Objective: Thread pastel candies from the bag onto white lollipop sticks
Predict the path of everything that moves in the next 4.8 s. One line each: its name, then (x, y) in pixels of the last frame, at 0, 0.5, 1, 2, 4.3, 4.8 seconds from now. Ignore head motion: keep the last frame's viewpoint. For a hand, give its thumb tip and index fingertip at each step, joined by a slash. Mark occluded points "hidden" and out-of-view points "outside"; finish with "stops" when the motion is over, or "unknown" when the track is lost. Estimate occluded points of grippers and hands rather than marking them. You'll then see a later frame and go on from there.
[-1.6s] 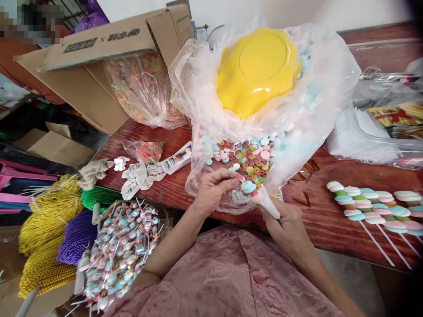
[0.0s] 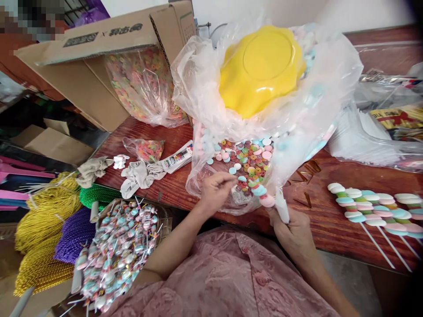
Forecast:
bundle of white lollipop sticks: (282, 206) (289, 208) (277, 205) (298, 212) hidden hidden
white stick with pink and blue candies: (266, 200) (273, 200) (264, 199) (265, 200) hidden (409, 222)
blue macaron candy: hidden hidden (236, 175) (246, 178) hidden (389, 194)
left hand: (238, 183)/(239, 182) (229, 171)/(230, 173) (234, 179)/(241, 166) (244, 182)/(250, 174) (238, 173)/(237, 165) (212, 163)/(216, 159)
right hand: (269, 209)/(275, 226) (275, 210)/(281, 227) (268, 209)/(274, 223) (269, 211)/(265, 217) unknown

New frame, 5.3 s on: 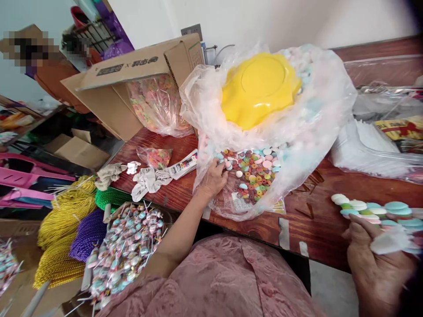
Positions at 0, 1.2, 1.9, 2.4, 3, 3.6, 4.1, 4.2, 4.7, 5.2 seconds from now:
bundle of white lollipop sticks: (391, 240) (321, 218) (283, 207) (275, 206) (287, 213) (288, 212) (300, 211) (298, 212) (263, 205) (261, 203)
white lollipop stick: hidden (289, 201) (260, 194) (263, 197) (262, 202) (261, 202) (276, 196) (274, 199) (252, 198) (250, 197)
pink and blue macaron candy: hidden (244, 182) (243, 181) (245, 185) (247, 187) (264, 205) (277, 198) (276, 200) (252, 198) (254, 198)
left hand: (225, 170)/(228, 167) (246, 186)/(245, 177) (245, 184)/(244, 178) (250, 190)/(249, 183) (247, 197)/(256, 194) (265, 212)/(270, 202) (232, 169)/(235, 168) (233, 169)/(235, 168) (235, 185)/(244, 178) (236, 187)/(242, 183)
right hand: (348, 224)/(349, 215) (285, 210)/(286, 222) (270, 211)/(261, 208) (270, 213)/(260, 205) (262, 213)/(265, 226) (259, 207)/(258, 213) (276, 209)/(279, 222) (274, 211)/(277, 225) (260, 208)/(248, 203) (265, 211)/(254, 207)

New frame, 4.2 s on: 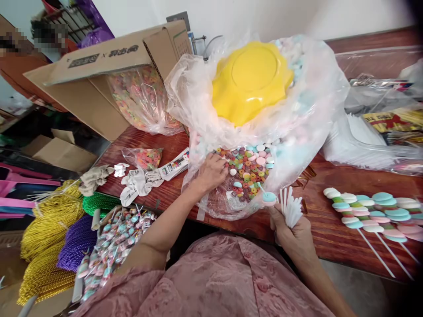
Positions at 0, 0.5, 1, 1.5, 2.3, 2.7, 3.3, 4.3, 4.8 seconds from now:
bundle of white lollipop sticks: (291, 209) (257, 203) (254, 201) (260, 201) (270, 209) (265, 208) (267, 209) (278, 215) (271, 207)
white lollipop stick: (268, 196) (245, 197) (244, 196) (250, 197) (257, 203) (251, 201) (253, 203) (254, 205) (250, 199)
pink and blue macaron candy: (269, 198) (245, 197) (248, 197) (250, 196) (257, 203) (251, 201) (254, 203) (256, 205) (253, 199)
red gummy ring: hidden (229, 178) (231, 183) (241, 190) (254, 200) (248, 199) (250, 200) hidden hidden
left hand: (226, 168)/(228, 166) (227, 185)/(236, 177) (229, 187)/(235, 183) (240, 190)/(243, 191) (234, 196)/(235, 196) (234, 191)/(232, 187) (237, 196)/(236, 195) (251, 200)/(249, 189) (251, 196)/(245, 181)
right hand: (267, 209)/(271, 223) (254, 207)/(241, 202) (259, 209)/(248, 205) (253, 206)/(244, 204) (260, 213)/(263, 226) (257, 213)/(257, 224) (259, 216)/(256, 223) (251, 214)/(257, 228) (249, 206)/(252, 220)

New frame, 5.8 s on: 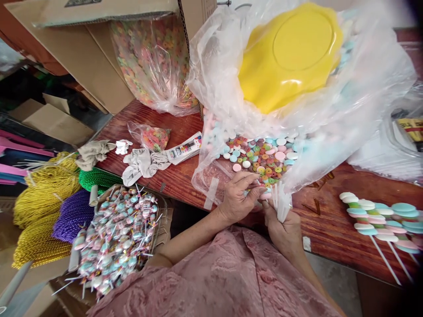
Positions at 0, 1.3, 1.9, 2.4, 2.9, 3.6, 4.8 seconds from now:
bundle of white lollipop sticks: (282, 203) (276, 202) (316, 214) (309, 214) (303, 214) (304, 210) (332, 212)
white lollipop stick: (266, 195) (262, 195) (288, 199) (285, 200) (281, 201) (283, 196) (301, 198)
pink and blue macaron candy: (266, 195) (263, 195) (289, 199) (285, 200) (281, 201) (283, 196) (301, 198)
red gummy ring: hidden hidden (284, 192) (281, 194) (277, 195) (279, 191) (301, 192)
left hand: (266, 190)/(262, 178) (262, 191)/(261, 179) (244, 172)/(245, 167) (144, 136)/(150, 132) (155, 131)/(158, 135) (238, 175)/(236, 176) (233, 155)/(237, 157)
right hand: (262, 204)/(262, 215) (259, 204)/(254, 206) (284, 212)/(281, 212) unknown

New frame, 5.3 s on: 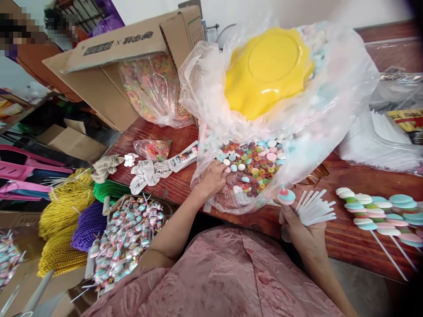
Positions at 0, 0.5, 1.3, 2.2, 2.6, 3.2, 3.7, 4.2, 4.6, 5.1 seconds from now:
bundle of white lollipop sticks: (312, 210) (310, 210) (281, 209) (269, 199) (267, 197) (277, 199) (316, 196) (310, 202) (271, 200) (267, 198)
white lollipop stick: (286, 197) (283, 198) (261, 197) (255, 195) (256, 193) (263, 194) (282, 186) (281, 192) (257, 193) (256, 193)
pink and blue macaron candy: (286, 197) (283, 198) (261, 197) (255, 195) (256, 193) (264, 194) (282, 186) (281, 193) (258, 194) hidden
red gummy ring: (284, 192) (281, 192) (257, 195) hidden hidden hidden hidden hidden hidden hidden
pink and white macaron candy: hidden hidden (236, 177) (242, 182) (242, 181) (257, 188) (277, 178) (275, 184) (250, 187) (250, 188)
green gummy ring: hidden hidden hidden hidden hidden hidden hidden hidden (237, 174) (239, 184)
left hand: (226, 172)/(226, 174) (224, 164)/(224, 170) (243, 180)/(238, 170) (248, 190)/(249, 185) (243, 182)/(245, 175) (260, 200)/(267, 189) (240, 158)/(244, 156) (233, 168)/(234, 173) (235, 176)/(239, 173) (238, 182)/(243, 180)
right hand: (280, 202)/(282, 214) (278, 203)/(282, 216) (260, 206)/(266, 221) (255, 203)/(256, 215) (258, 203)/(256, 213) (262, 204)/(262, 214) (279, 194)/(275, 195) (279, 202)/(278, 212) (262, 204)/(266, 218) (262, 204)/(257, 211)

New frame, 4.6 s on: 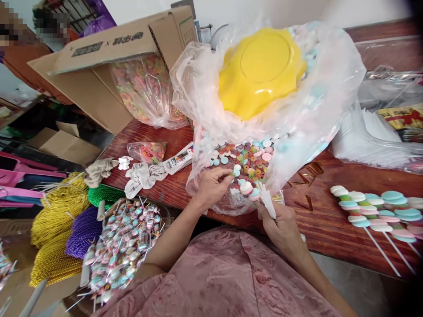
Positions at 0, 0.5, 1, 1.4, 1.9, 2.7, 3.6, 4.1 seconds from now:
bundle of white lollipop sticks: (267, 201) (263, 198) (266, 200) (265, 200) (276, 205) (315, 201) (284, 208) (276, 207)
white lollipop stick: (254, 194) (252, 194) (255, 194) (254, 195) (253, 197) (282, 190) (259, 197) (252, 197)
pink and blue macaron candy: (254, 195) hidden hidden hidden (254, 197) (282, 190) (260, 197) (253, 197)
pink and white macaron candy: (246, 188) (246, 189) (249, 189) (249, 190) (246, 191) (275, 181) (252, 191) (245, 192)
green gummy ring: (233, 175) (236, 185) (239, 185) (240, 187) (240, 187) (271, 176) (247, 187) (240, 187)
pale pink macaron candy: hidden hidden hidden hidden hidden hidden (214, 155) (217, 170)
left hand: (231, 177)/(235, 174) (234, 184)/(239, 181) (237, 186)/(243, 182) (239, 188)/(243, 185) (242, 189)/(237, 171) (217, 165)/(222, 163) (209, 166)/(214, 171) (220, 174)/(220, 167)
right hand: (259, 205)/(262, 219) (258, 205)/(254, 212) (262, 207)/(258, 214) (260, 207)/(257, 214) (257, 207)/(257, 218) (282, 200)/(279, 197) (266, 210)/(261, 213) (259, 210)/(257, 217)

